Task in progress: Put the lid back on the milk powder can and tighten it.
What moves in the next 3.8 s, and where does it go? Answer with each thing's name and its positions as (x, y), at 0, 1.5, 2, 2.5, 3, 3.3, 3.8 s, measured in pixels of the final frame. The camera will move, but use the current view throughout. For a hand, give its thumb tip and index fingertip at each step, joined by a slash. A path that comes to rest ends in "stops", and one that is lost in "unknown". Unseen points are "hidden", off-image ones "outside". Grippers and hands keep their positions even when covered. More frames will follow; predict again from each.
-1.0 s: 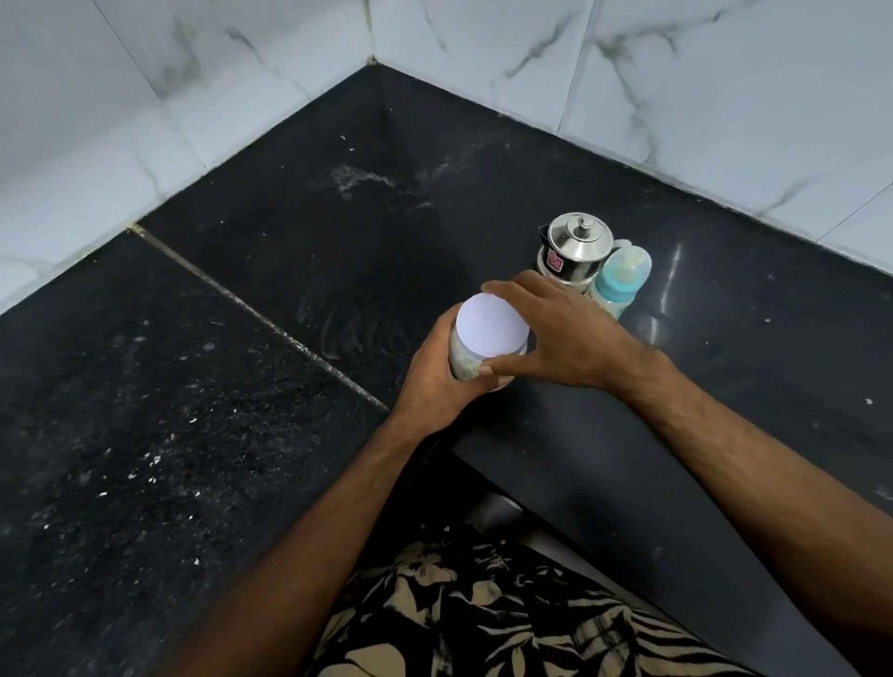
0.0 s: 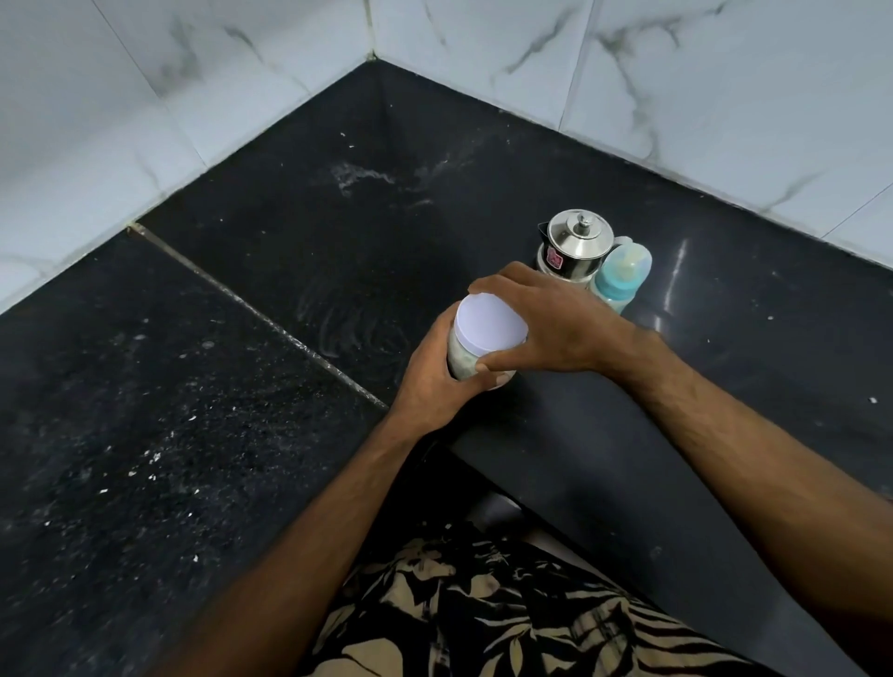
right hand: (479, 364)/(469, 286) (477, 366)/(484, 288) (479, 361)/(467, 290) (481, 367)/(452, 297) (486, 360)/(462, 276) (489, 370)/(465, 279) (480, 362)/(469, 272)

